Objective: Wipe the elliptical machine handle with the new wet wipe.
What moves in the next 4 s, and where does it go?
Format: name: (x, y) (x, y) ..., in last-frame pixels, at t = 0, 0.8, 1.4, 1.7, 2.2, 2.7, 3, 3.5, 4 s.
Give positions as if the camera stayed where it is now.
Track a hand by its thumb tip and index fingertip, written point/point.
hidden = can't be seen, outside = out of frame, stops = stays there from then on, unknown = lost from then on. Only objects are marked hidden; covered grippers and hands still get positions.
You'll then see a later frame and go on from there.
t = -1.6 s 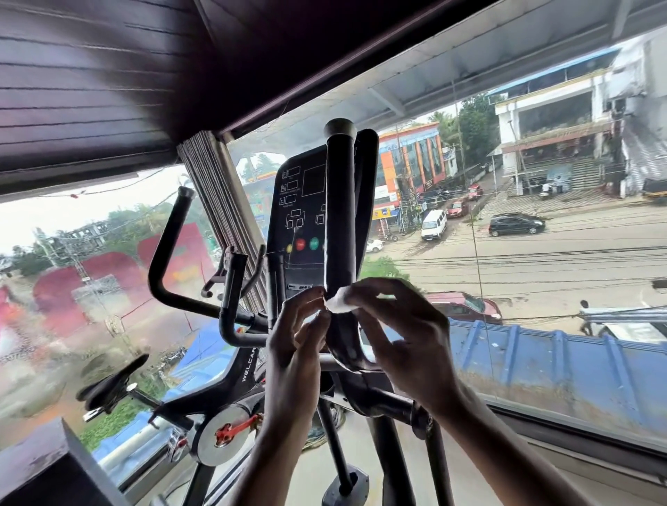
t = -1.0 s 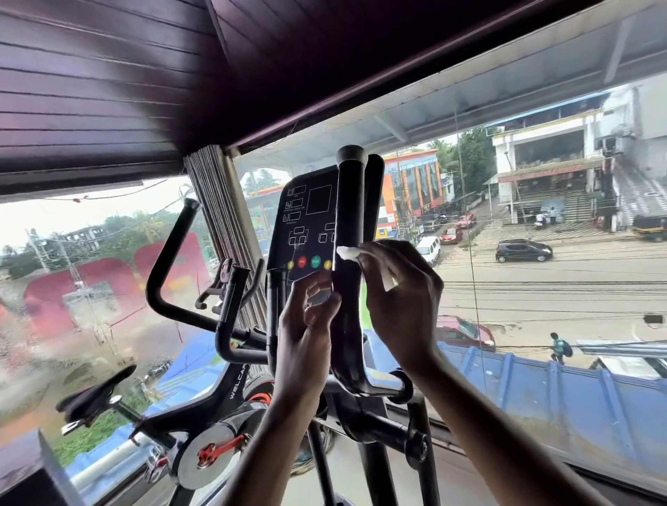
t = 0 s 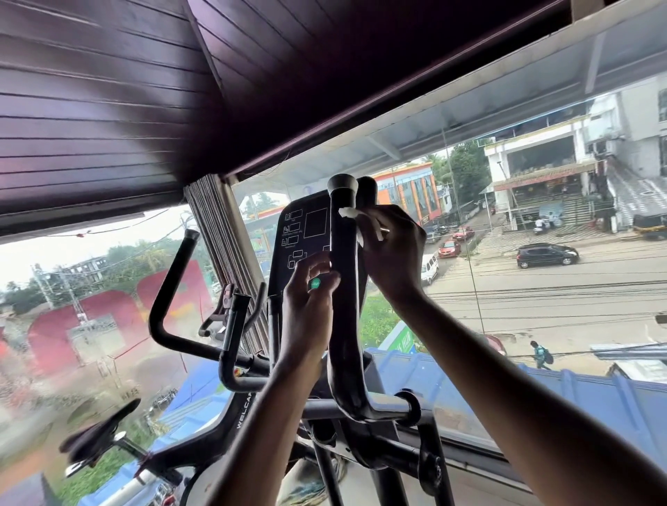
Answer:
white wet wipe: (350, 213) (342, 178) (350, 245) (355, 348) (369, 391) (399, 437) (382, 468) (354, 475) (357, 479)
left hand: (334, 275)/(336, 254) (336, 274)/(336, 251) (337, 306)/(340, 285) (337, 369)/(337, 344) (348, 417)/(331, 381) (359, 439)/(339, 409) (378, 473)/(381, 468) (346, 464)/(347, 474) (356, 487)/(363, 480)
right hand: (364, 216)/(356, 210) (359, 183)/(357, 176) (365, 265)/(359, 250) (374, 370)/(365, 347) (386, 417)/(379, 391) (400, 440)/(399, 422) (386, 476)/(385, 462) (378, 484)/(369, 474) (369, 480)/(368, 475)

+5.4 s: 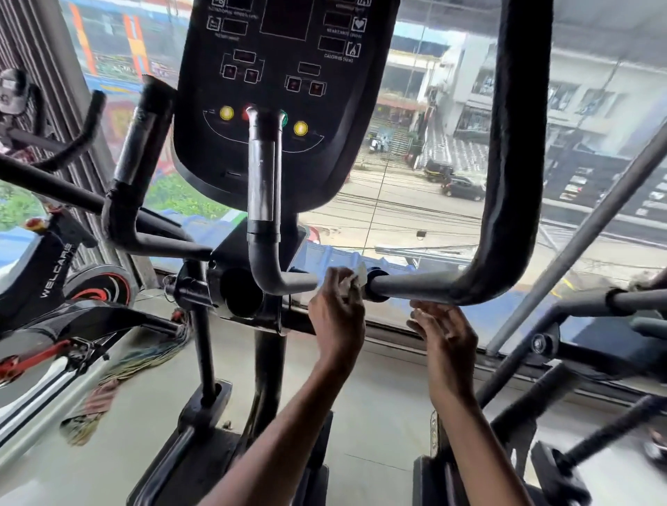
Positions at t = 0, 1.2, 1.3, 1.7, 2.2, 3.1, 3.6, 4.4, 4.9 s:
white wet wipe: (355, 282) (380, 276) (380, 274) (379, 274) (385, 272) (405, 271) (412, 269) (462, 264) (465, 255)
left hand: (352, 280)/(355, 275) (381, 306)/(379, 271) (381, 303)/(379, 267) (375, 307)/(378, 269) (384, 305)/(382, 271) (398, 317)/(395, 277) (398, 315)/(401, 272) (443, 286)/(452, 258) (449, 291)/(460, 259)
right hand: (416, 314)/(419, 307) (428, 304)/(433, 306) (429, 307)/(433, 309) (430, 313)/(434, 315) (429, 316)/(434, 317) (431, 308)/(432, 311) (475, 304)/(467, 292) (474, 309)/(474, 292) (478, 319)/(478, 286)

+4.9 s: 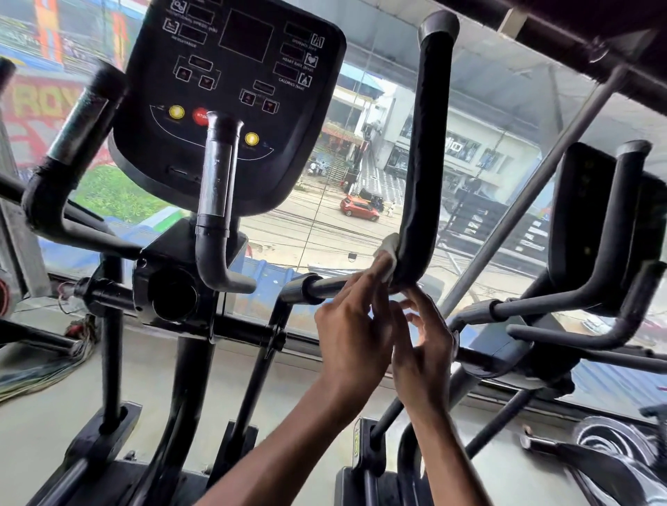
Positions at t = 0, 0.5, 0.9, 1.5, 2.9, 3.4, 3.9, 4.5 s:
white wet wipe: (388, 252) (397, 213) (398, 221) (401, 192) (407, 160) (389, 229) (342, 296) (363, 277)
left hand: (375, 280)/(384, 256) (390, 228)/(401, 209) (395, 233)/(400, 224) (388, 251)/(393, 239) (388, 226)/(390, 205) (368, 258)/(369, 259) (325, 283)/(332, 282) (347, 295)/(353, 270)
right hand: (395, 305)/(396, 280) (398, 308)/(394, 279) (420, 265)/(448, 221) (398, 196)/(401, 197) (410, 155)/(414, 165) (392, 230)/(399, 236) (366, 314)/(371, 300) (395, 304)/(417, 283)

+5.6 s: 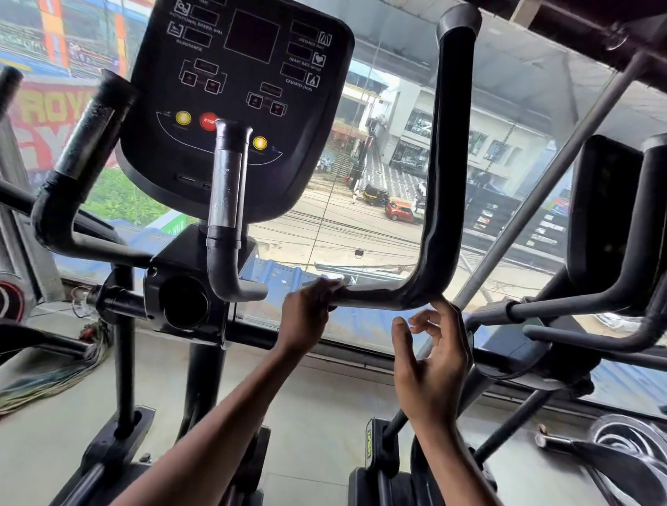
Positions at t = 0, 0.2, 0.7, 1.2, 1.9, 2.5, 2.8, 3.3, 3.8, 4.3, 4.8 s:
white wet wipe: (337, 285) (338, 284) (329, 289) (322, 335) outside hidden hidden hidden hidden hidden hidden
left hand: (329, 290)/(341, 278) (329, 291)/(344, 278) (322, 299)/(328, 288) (313, 333)/(324, 328) outside unknown
right hand: (404, 318)/(419, 301) (404, 321)/(419, 302) (404, 322)/(418, 300) (395, 339)/(406, 312) outside unknown

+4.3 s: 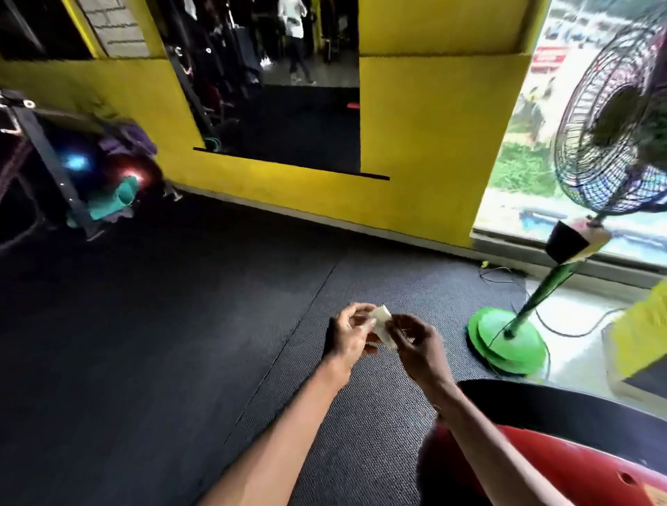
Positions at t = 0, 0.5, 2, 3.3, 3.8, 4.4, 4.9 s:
white wet wipe: (381, 326) (476, 245) outside hidden hidden hidden hidden
left hand: (373, 318)/(378, 307) (468, 238)/(468, 236) outside unknown
right hand: (389, 323)/(386, 320) (473, 245)/(477, 238) outside unknown

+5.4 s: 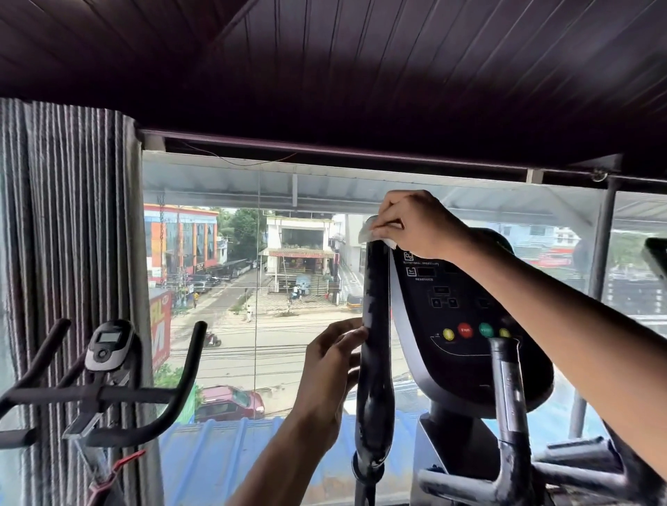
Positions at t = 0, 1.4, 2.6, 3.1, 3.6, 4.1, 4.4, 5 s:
white wet wipe: (370, 231) (359, 271) (364, 237) (356, 315) (357, 327) (351, 374) (350, 351) (350, 370)
left hand: (365, 336)/(375, 330) (368, 339)/(382, 337) (363, 350)/(377, 347) (359, 373)/(379, 376) (357, 395)/(374, 412) (354, 417)/(376, 429) (357, 419)/(376, 429) (353, 428)/(375, 431)
right hand: (373, 229)/(369, 224) (361, 279)/(358, 278) (369, 243)/(359, 247) (369, 319)/(365, 324) (367, 324)/(358, 329) (358, 379)/(355, 382) (362, 334)/(360, 340) (363, 359)/(354, 368)

